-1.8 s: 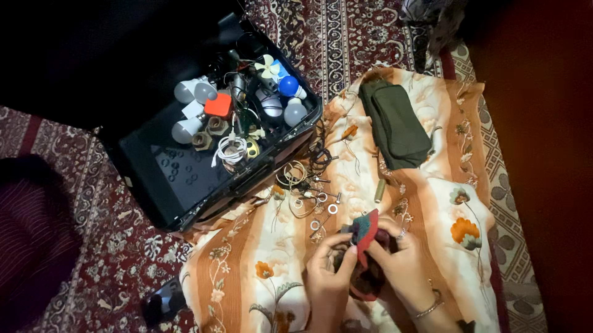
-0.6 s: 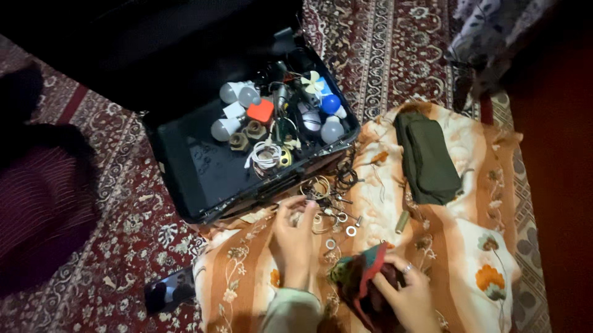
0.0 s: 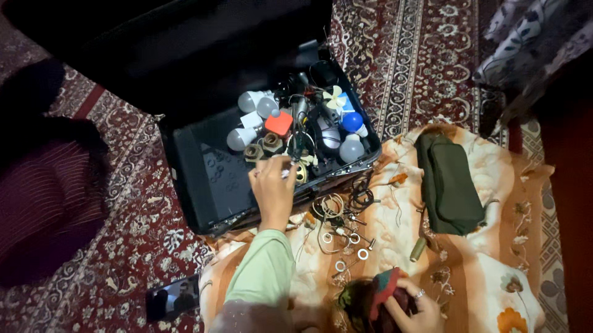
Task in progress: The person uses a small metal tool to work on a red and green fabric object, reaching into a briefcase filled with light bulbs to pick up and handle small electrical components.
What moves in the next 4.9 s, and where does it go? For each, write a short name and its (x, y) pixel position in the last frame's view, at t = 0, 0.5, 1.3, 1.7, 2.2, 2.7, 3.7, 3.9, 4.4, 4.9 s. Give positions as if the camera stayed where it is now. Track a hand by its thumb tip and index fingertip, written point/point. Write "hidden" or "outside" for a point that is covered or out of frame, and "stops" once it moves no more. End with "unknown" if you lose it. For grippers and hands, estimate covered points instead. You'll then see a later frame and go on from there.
red and green cloth: (378, 302) (376, 300) (380, 312) (395, 311) (399, 308) (397, 307) (407, 299) (408, 299) (407, 302) (410, 307)
long thin metal rod: hidden hidden hidden hidden hidden (357, 236) (395, 287) (401, 292) (397, 290) (393, 287)
left hand: (296, 166)/(289, 161) (292, 162)/(281, 155) (342, 219)/(338, 204) (379, 243)/(381, 237) (356, 237)/(356, 221) (368, 233)/(367, 228) (390, 294)/(395, 284) (401, 299)/(401, 288) (398, 299)/(397, 290) (385, 290)/(386, 279)
right hand: (387, 299)/(389, 284) (384, 295)/(387, 281) (410, 292)/(399, 287) (429, 288)/(419, 282) (432, 285)/(421, 277) (430, 284)/(420, 276) (417, 274)/(419, 262) (422, 275)/(423, 259) (411, 284)/(409, 277) (440, 282)/(435, 272)

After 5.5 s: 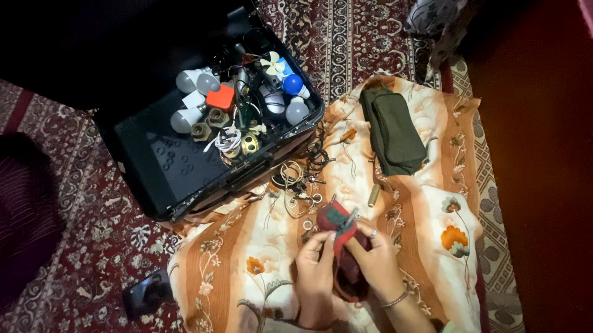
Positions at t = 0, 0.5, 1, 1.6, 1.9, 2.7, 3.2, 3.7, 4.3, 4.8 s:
red and green cloth: (346, 246) (349, 254) (345, 257) (349, 257) (351, 245) (357, 242) (363, 244) (362, 248) (361, 248) (368, 245)
long thin metal rod: (344, 225) (329, 219) (328, 219) (328, 223) (313, 224) (319, 223) (350, 225) (341, 237) (343, 245) (355, 239)
left hand: (332, 236)/(338, 231) (329, 225)/(331, 225) (331, 227)/(331, 221) (326, 228)/(333, 224) (299, 225)/(305, 218) (326, 231)/(336, 222) (348, 244)/(348, 226) (343, 241)/(341, 223) (349, 248)/(342, 239) (345, 244)/(348, 246)
right hand: (345, 237)/(343, 223) (348, 240)/(346, 229) (345, 238)/(339, 231) (362, 230)/(351, 227) (369, 228)/(362, 218) (372, 229)/(373, 217) (356, 238)/(365, 212) (365, 232)/(369, 219) (364, 232)/(369, 222) (390, 219)/(383, 214)

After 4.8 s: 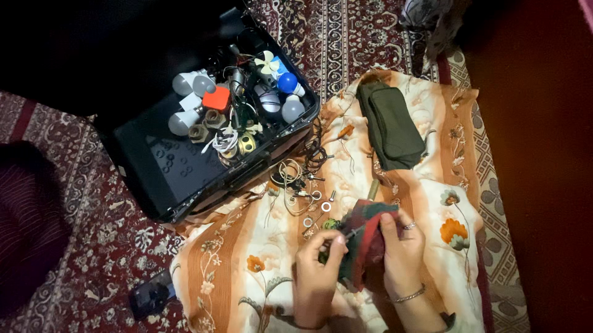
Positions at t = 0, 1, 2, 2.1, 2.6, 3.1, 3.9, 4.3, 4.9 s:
red and green cloth: (363, 240) (341, 240) (340, 251) (342, 253) (344, 250) (344, 251) (354, 243) stops
long thin metal rod: (350, 235) (321, 227) (313, 227) (314, 227) (330, 232) (320, 229) (337, 234) (340, 235) (334, 228)
left hand: (340, 241)/(343, 242) (323, 232)/(319, 224) (310, 231)/(315, 223) (313, 232)/(317, 224) (334, 237)/(333, 227) (326, 232)/(327, 223) (335, 234)/(339, 222) (338, 241)/(340, 240) (332, 235)/(333, 222)
right hand: (385, 215)/(378, 210) (337, 244)/(334, 227) (340, 233)/(332, 233) (345, 233)/(331, 236) (344, 236)/(337, 225) (349, 234)/(346, 228) (362, 228)/(365, 219) (356, 233)/(358, 217) (359, 231)/(356, 219)

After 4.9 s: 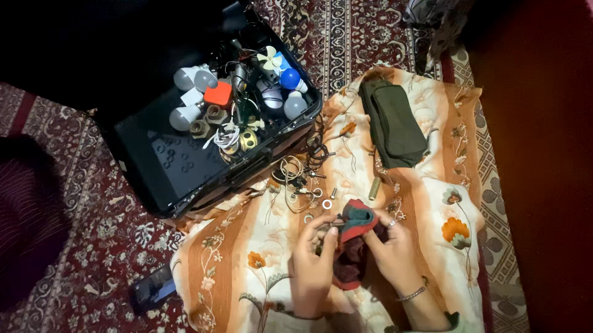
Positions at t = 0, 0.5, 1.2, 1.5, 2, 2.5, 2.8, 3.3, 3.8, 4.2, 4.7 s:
red and green cloth: (353, 240) (350, 240) (347, 240) (352, 238) (352, 240) (348, 237) (348, 236) (341, 247) (343, 250) (343, 248) (345, 245)
long thin metal rod: (337, 225) (337, 227) (326, 228) (339, 227) (341, 226) (350, 211) (352, 215) (322, 225) stops
left hand: (335, 231)/(336, 218) (329, 230)/(335, 224) (327, 232)/(328, 223) (335, 235)/(336, 225) (330, 234)/(331, 224) (331, 235)/(333, 227) (336, 231)/(325, 217) (317, 228)/(326, 223) (323, 226)/(330, 222) (320, 226)/(325, 214) (304, 224)/(311, 221)
right hand: (362, 228)/(358, 216) (364, 231)/(360, 219) (359, 240)/(353, 228) (364, 230)/(361, 216) (366, 225)/(364, 213) (355, 232)/(353, 212) (354, 232)/(356, 212) (342, 244)/(338, 226) (344, 238)/(338, 224) (352, 228)/(342, 223) (355, 230)/(349, 220)

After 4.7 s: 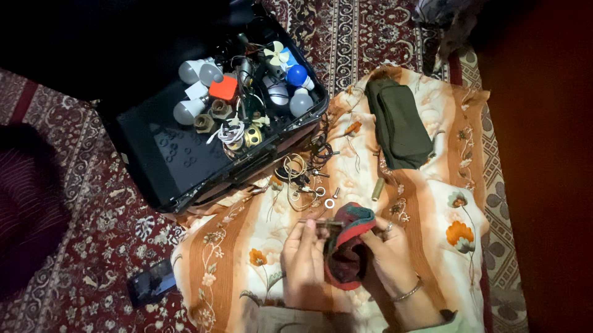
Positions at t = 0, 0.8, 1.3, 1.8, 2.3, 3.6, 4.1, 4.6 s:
red and green cloth: (349, 244) (337, 236) (339, 236) (356, 233) (374, 235) (351, 220) (348, 219) (363, 219)
long thin metal rod: (322, 223) (242, 99) (246, 96) hidden hidden hidden hidden hidden
short silver bolt: (336, 192) (336, 192) (336, 192) (336, 192) (336, 192) (339, 206) (335, 210) (350, 217)
left hand: (309, 222)/(316, 220) (249, 104)/(242, 103) (251, 102)/(242, 98) (306, 170)/(303, 161) (339, 196)/(332, 189) (336, 211)/(334, 201) (333, 216)/(326, 204) (342, 226)/(342, 214)
right hand: (359, 230)/(354, 219) (338, 235)/(335, 225) (341, 233)/(339, 225) (402, 209)/(392, 204) (419, 212)/(408, 210) (355, 214)/(355, 203) (351, 217)/(349, 206) (377, 211)/(371, 199)

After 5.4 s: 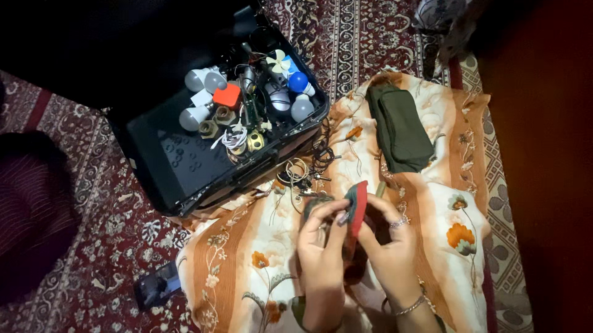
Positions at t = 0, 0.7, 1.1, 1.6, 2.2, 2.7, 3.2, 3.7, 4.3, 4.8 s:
red and green cloth: (355, 220) (360, 222) (366, 236) (360, 233) (358, 238) (351, 241) (360, 247) (340, 227) (353, 236) (345, 226)
short silver bolt: (344, 218) (339, 216) (337, 217) (331, 211) (338, 216) (336, 216) (352, 221) (348, 218) (342, 216) (331, 206)
left hand: (344, 218)/(346, 207) (328, 214)/(332, 207) (328, 219)/(332, 212) (328, 215)/(328, 205) (335, 218)/(340, 211) (340, 220)/(342, 215) (351, 227)/(350, 218) (332, 219)/(331, 206) (340, 220)/(342, 211) (340, 222)/(331, 207)
right hand: (358, 224)/(362, 201) (371, 217)/(375, 209) (364, 221)/(367, 207) (357, 232)/(362, 206) (363, 228)/(359, 215) (349, 230)/(346, 208) (366, 213)/(345, 212) (346, 228)/(337, 201) (364, 208)/(350, 206) (349, 228)/(344, 207)

